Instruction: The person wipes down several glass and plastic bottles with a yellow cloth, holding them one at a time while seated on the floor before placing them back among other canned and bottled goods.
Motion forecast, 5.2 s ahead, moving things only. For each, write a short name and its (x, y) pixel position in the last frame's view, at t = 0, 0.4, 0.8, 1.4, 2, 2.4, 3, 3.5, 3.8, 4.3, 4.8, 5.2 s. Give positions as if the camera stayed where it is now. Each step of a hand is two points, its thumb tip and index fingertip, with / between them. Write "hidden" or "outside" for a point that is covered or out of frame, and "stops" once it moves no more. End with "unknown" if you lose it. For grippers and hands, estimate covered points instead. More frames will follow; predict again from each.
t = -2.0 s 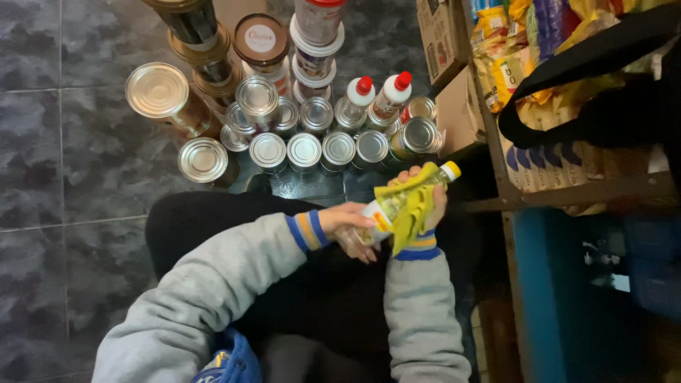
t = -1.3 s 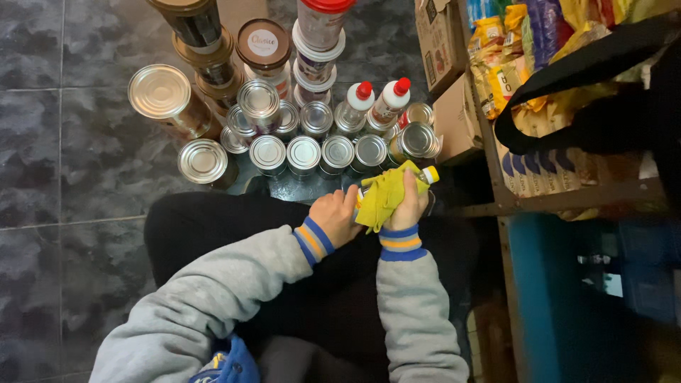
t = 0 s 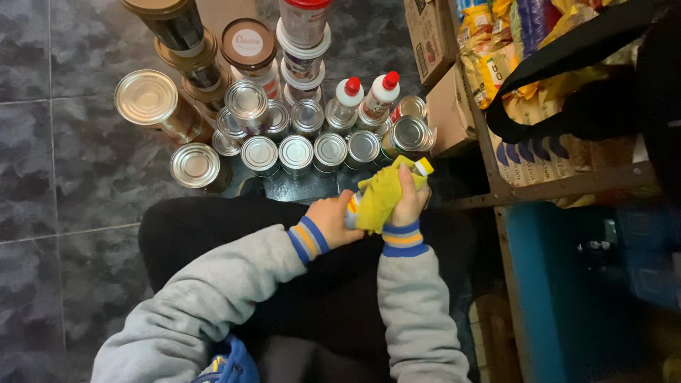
clear bottle with yellow cap: (378, 197) (387, 204) (380, 202) (367, 160) (368, 155) (350, 190) (340, 164) (326, 151) (318, 154) (321, 153) (325, 155) (328, 159)
yellow cloth: (382, 196) (406, 201) (390, 200) (358, 195) (363, 202) (379, 228) (354, 201) (368, 192) (359, 202) (363, 201) (367, 204) (372, 201)
left hand: (370, 239)/(353, 203) (371, 231)/(369, 210) (369, 237)/(367, 224) (360, 203)/(349, 168) (349, 181)/(349, 152) (345, 200)/(365, 170) (350, 182)/(341, 149) (330, 160)/(322, 140) (330, 156)/(321, 129) (324, 152)/(320, 132) (320, 154)/(320, 138) (330, 163)/(318, 137)
right hand: (401, 167)/(399, 168) (432, 175)/(418, 174) (418, 177)/(397, 176) (374, 181)/(373, 162) (360, 189)/(365, 163) (381, 222)/(328, 185) (329, 214)/(362, 155) (343, 203)/(384, 163) (393, 195)/(339, 205) (382, 185)/(355, 188) (381, 190)/(367, 187) (376, 195)/(364, 191)

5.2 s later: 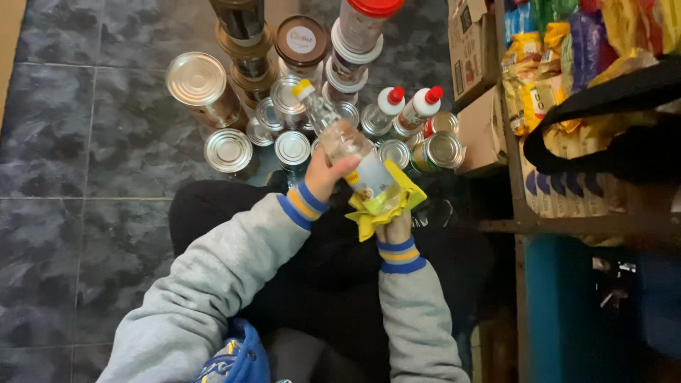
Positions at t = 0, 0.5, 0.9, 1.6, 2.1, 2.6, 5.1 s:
clear bottle with yellow cap: (353, 155) (367, 172) (289, 174) (130, 131) (164, 116) (169, 122) (169, 122)
yellow cloth: (387, 204) (397, 199) (351, 201) (352, 189) (346, 191) (351, 188) (354, 219)
left hand: (365, 156)/(354, 130) (375, 206)/(364, 161) (317, 178)/(294, 153) (182, 131)/(138, 115) (205, 124)/(169, 107) (215, 153)/(182, 153) (345, 212)/(352, 205)
right hand: (391, 199)/(381, 193) (391, 206)/(376, 202) (331, 215)/(354, 171) (343, 191)/(362, 165) (336, 193)/(354, 171) (341, 192)/(360, 166) outside

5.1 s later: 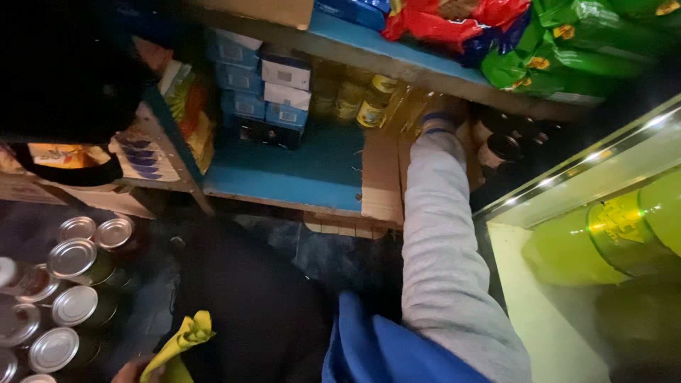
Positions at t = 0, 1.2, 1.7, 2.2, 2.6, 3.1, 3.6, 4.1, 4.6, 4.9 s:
yellow cloth: (179, 349) (136, 355) (157, 361) (92, 316) (146, 325) (175, 342) (156, 329) (153, 320) (105, 342) outside
clear bottle with green cap and green-red label: hidden (143, 355) (130, 334) (137, 292) (141, 289) (150, 309) (144, 294) (140, 300) (98, 338) outside
left hand: (164, 363)/(160, 352) (95, 377)/(124, 351) (155, 365)/(120, 335) (106, 340)/(91, 327) (133, 341)/(125, 347) (190, 353)/(185, 328) (175, 344)/(159, 324) (176, 330)/(133, 322) (141, 340)/(120, 329) (86, 363)/(25, 380)
right hand: (442, 92)/(453, 87) (102, 312)/(76, 281) (98, 272)/(89, 265) (133, 243)/(124, 242) (128, 260)/(122, 250) (126, 284)/(113, 283) (127, 258)/(117, 254) (115, 273)/(118, 265) (87, 287)/(61, 310) (101, 336)/(67, 354)

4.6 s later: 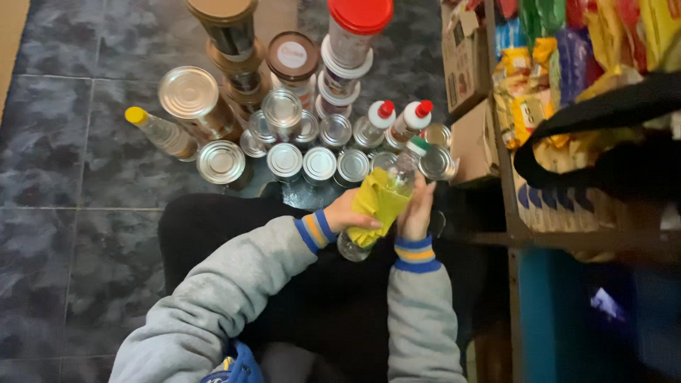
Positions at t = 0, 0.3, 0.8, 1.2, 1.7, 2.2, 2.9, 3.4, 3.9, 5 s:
yellow cloth: (378, 203) (344, 168) (312, 149) (313, 149) (297, 142) (288, 128) (330, 147) (310, 142) (297, 136) (308, 133)
clear bottle with green cap and green-red label: (382, 199) (344, 160) (330, 166) (334, 172) (331, 178) (329, 174) (343, 173) (332, 175) (326, 183) (335, 172)
left hand: (382, 232)/(386, 209) (364, 197)/(350, 159) (347, 168)/(325, 130) (338, 174)/(326, 133) (320, 149)/(311, 121) (307, 133)/(306, 113) (321, 171)/(327, 123) (325, 172)/(328, 127) (313, 156)/(319, 121) (337, 154)/(320, 119)
right hand: (429, 185)/(401, 165) (388, 205)/(362, 173) (338, 208)/(370, 194) (376, 201)/(350, 197) (367, 207)/(364, 191) (346, 212)/(375, 197) (377, 208)/(358, 196) (367, 214)/(356, 195) (360, 213)/(345, 201) (339, 208)/(368, 186)

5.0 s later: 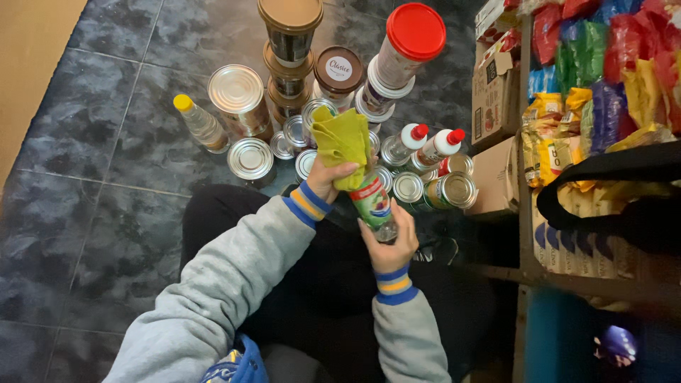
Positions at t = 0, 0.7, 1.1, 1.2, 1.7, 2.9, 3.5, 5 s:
yellow cloth: (343, 144) (330, 137) (324, 129) (325, 131) (325, 128) (347, 149) (340, 144) (336, 132)
left hand: (368, 167)/(356, 132) (350, 153)/(348, 128) (344, 141)/(340, 124) (344, 143)/(342, 124) (340, 139)/(346, 127) (372, 178)/(362, 136) (369, 169)/(357, 132) (354, 149)/(348, 126)
right hand: (360, 219)/(393, 203) (387, 221)/(380, 209) (368, 233)/(390, 209) (391, 228)/(384, 209) (358, 230)/(388, 210) (357, 222)/(397, 202) (373, 228)/(382, 208) (370, 227)/(394, 201)

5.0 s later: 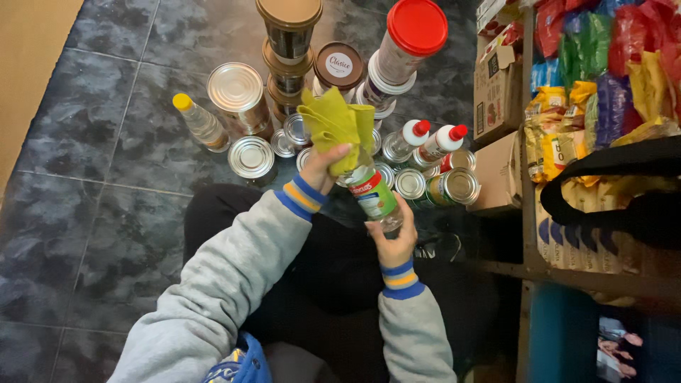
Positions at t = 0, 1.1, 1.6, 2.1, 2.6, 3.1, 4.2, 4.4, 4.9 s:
yellow cloth: (336, 127) (345, 140) (348, 142) (342, 138) (332, 131) (325, 128) (339, 139) (351, 145) (317, 124)
left hand: (355, 144)/(349, 120) (373, 167)/(357, 127) (375, 172)/(362, 129) (369, 160)/(353, 127) (361, 149)/(345, 119) (341, 142)/(348, 120) (357, 162)/(360, 127) (369, 173)/(362, 133) (346, 134)/(335, 114)
right hand: (371, 222)/(396, 195) (367, 217)/(409, 206) (408, 204)/(370, 220) (364, 216)/(407, 211) (368, 214)/(405, 208) (393, 219)/(390, 212) (405, 215)/(385, 210) (380, 227)/(392, 210) (360, 225)/(401, 205)

